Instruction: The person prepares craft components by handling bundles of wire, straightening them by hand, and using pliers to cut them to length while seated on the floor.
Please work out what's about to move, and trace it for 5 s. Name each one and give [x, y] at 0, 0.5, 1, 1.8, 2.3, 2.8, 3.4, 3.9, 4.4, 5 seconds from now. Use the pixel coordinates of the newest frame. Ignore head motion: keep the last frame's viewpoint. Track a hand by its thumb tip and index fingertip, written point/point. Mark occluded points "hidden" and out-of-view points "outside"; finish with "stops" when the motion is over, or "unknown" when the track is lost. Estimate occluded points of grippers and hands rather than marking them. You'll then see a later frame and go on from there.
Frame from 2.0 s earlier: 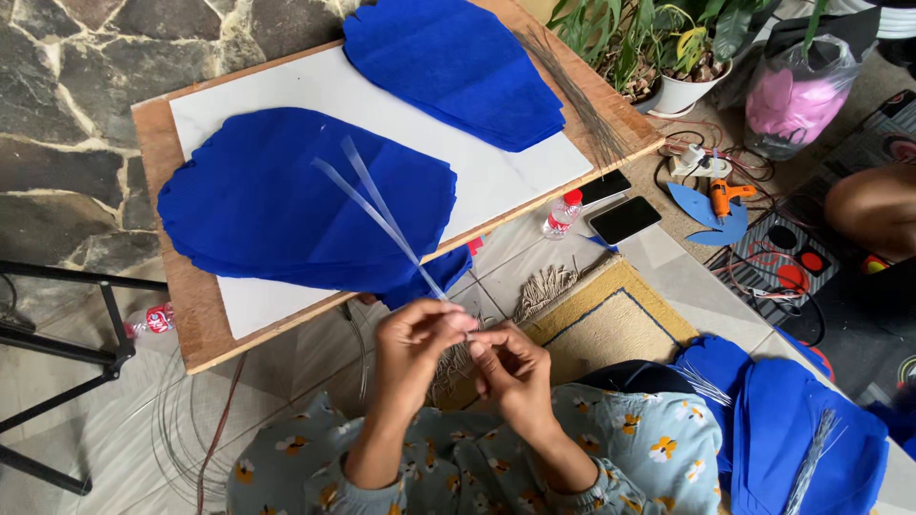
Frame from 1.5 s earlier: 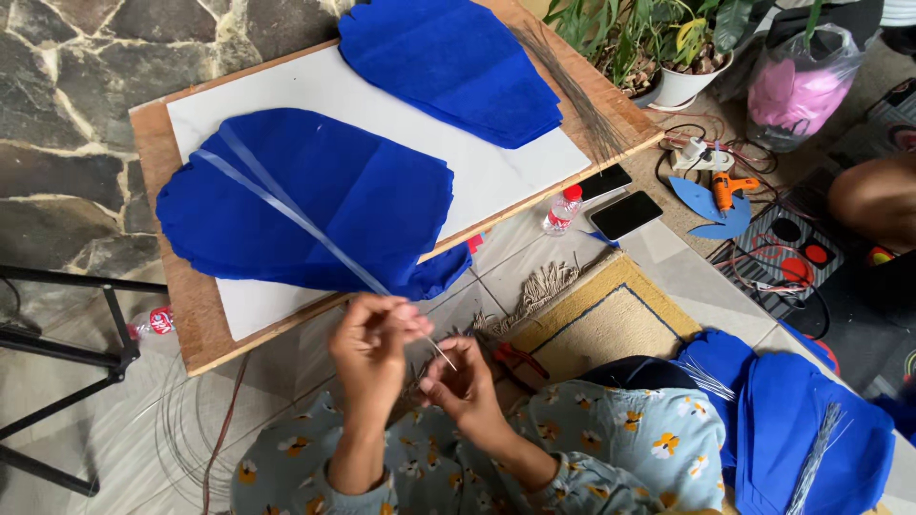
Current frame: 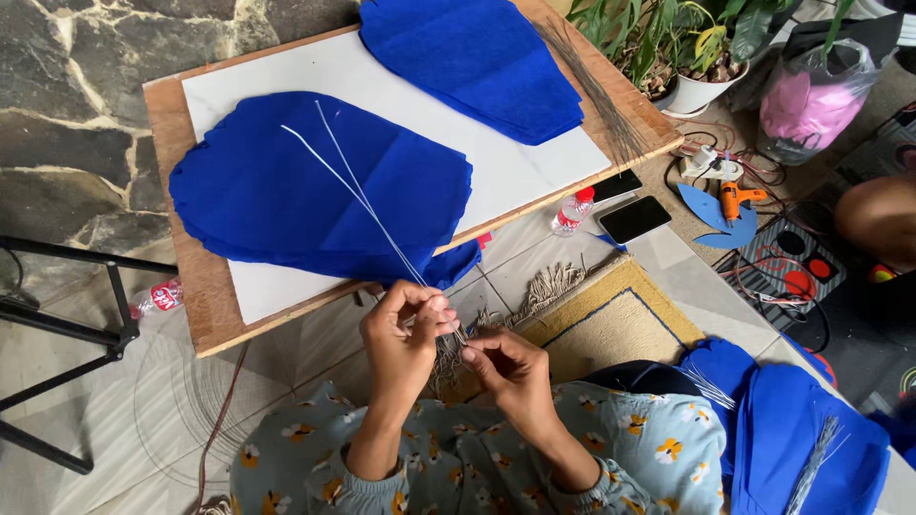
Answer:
thin silver wire strands: [384, 232] [449, 227] [398, 207] [95, 505] outside outside outside outside outside outside
red-handled pliers: [528, 360] [519, 358] [512, 357] [473, 387] outside [369, 490] [375, 486] [380, 486] [387, 482] [392, 474]
left hand: [436, 300]/[436, 308] [486, 315]/[490, 313] [441, 304]/[444, 300] [276, 473]/[279, 474] [275, 477]/[280, 475] [306, 477]/[311, 476] [310, 484]/[317, 480] [316, 484]/[327, 480] [324, 480]/[328, 479] [322, 479]/[325, 476]
right hand: [466, 352]/[463, 347] [492, 338]/[490, 347] [513, 333]/[525, 333] [479, 401]/[469, 372] outside outside outside [388, 501]/[374, 508] [383, 507]/[374, 512] outside

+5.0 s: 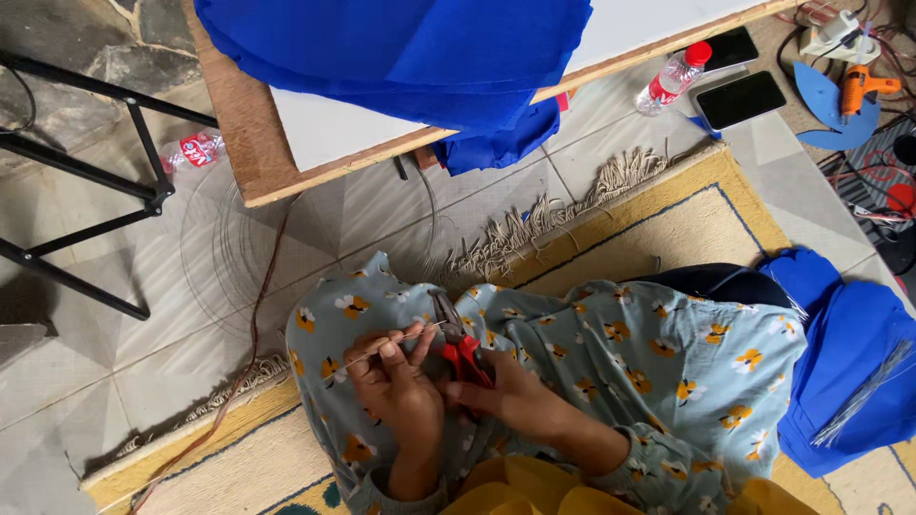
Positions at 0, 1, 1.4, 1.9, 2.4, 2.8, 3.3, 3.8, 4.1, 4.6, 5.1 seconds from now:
thin silver wire strands: [329, 375] [333, 377] [334, 376] [330, 382] [267, 344] [357, 328] [323, 364] [319, 212] [506, 37] [553, 87] [552, 100]
red-handled pliers: [459, 349] [456, 350] [460, 353] [482, 367] [500, 375] [519, 402] [519, 390] [627, 234] [580, 224] [585, 227] [591, 230]
left hand: [384, 346]/[386, 344] [389, 348]/[393, 348] [391, 348]/[392, 348] [408, 353]/[411, 354] [430, 350]/[437, 349] [453, 360]/[459, 360] [417, 346]/[414, 345] [468, 283]/[469, 277] [607, 194]/[602, 193] [603, 208]/[605, 213] [605, 213]/[605, 217]
right hand: [445, 388]/[445, 385] [450, 362]/[439, 383] [446, 371]/[457, 394] [475, 383]/[476, 386] [491, 391]/[505, 399] [506, 416]/[527, 441] [509, 414]/[515, 431] [611, 251]/[607, 243] [564, 241]/[599, 220] [629, 241]/[613, 241] [611, 260]/[608, 255]

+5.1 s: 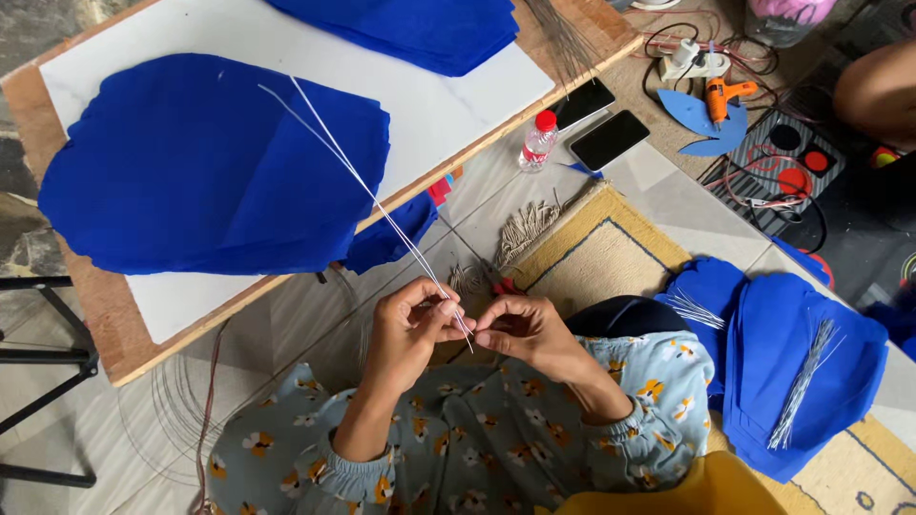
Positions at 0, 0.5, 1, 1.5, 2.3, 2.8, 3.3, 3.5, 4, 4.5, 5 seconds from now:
thin silver wire strands: [384, 213] [382, 214] [386, 216] [395, 208] [472, 291] [499, 278] [553, 30] outside hidden hidden hidden
bundle of thin wires: [561, 34] [561, 34] [561, 34] [561, 34] [561, 34] [561, 34] [561, 34] [561, 34] [561, 34] [561, 34] outside
left hand: [455, 298]/[460, 300] [452, 298]/[459, 301] [454, 293]/[459, 296] [458, 290]/[463, 291] [482, 317]/[484, 320] [510, 339]/[512, 344] [456, 305]/[462, 299] [434, 291]/[440, 286] [432, 284]/[436, 286] [428, 279]/[433, 286] [409, 277]/[419, 286]
right hand: [479, 335]/[476, 331] [472, 331]/[473, 316] [475, 327]/[475, 322] [475, 328]/[476, 323] [504, 289]/[493, 274] [500, 292]/[500, 295] [573, 125]/[574, 133] outside outside outside [545, 7]/outside

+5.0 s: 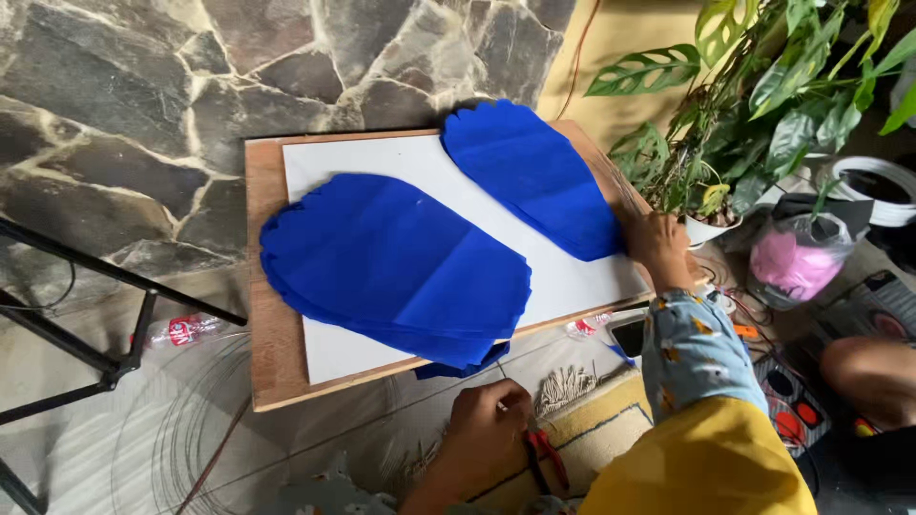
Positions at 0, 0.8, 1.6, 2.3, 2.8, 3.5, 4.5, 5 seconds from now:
bundle of thin wires: [630, 200] [471, 209] [432, 225] [511, 226] [601, 413] [606, 378] outside outside
stack of large blue fabric petals: [395, 269] [395, 269] [395, 269] [395, 269] [391, 273] [422, 298] outside outside
left hand: [527, 404]/[530, 415] [496, 411]/[491, 424] [187, 292]/[233, 289] [271, 212]/[217, 210] [317, 244]/[278, 235] [334, 297]/[322, 249] outside outside
right hand: [635, 234]/[649, 221] [513, 237]/[498, 229] [470, 264]/[480, 264] [552, 300]/[552, 299] [634, 486]/[615, 484] [606, 384]/[571, 376] outside outside

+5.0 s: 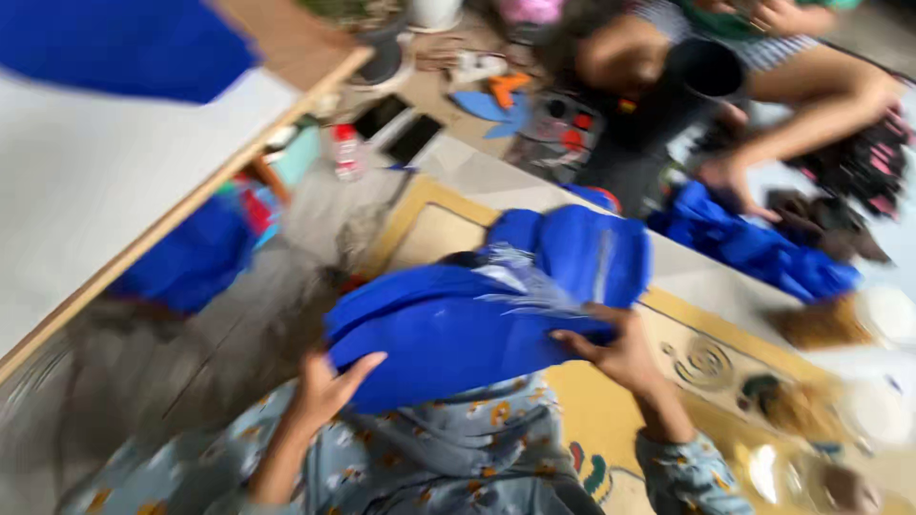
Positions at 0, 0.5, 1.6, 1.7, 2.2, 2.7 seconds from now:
bundle of thin wires: [541, 295] [463, 327] [701, 238] [703, 235] [630, 287] [611, 285]
stack of large blue fabric petals: [455, 336] [384, 383] [583, 303] [582, 307] [581, 308] [573, 308]
left hand: [377, 360]/[362, 336] [289, 405]/[274, 402] [533, 275]/[518, 272] [529, 278]/[518, 274] stops
right hand: [552, 336]/[566, 333] [513, 390]/[509, 380] [702, 271]/[696, 278] [715, 276]/[707, 274] [648, 287]/[645, 291] [627, 291]/[626, 278]

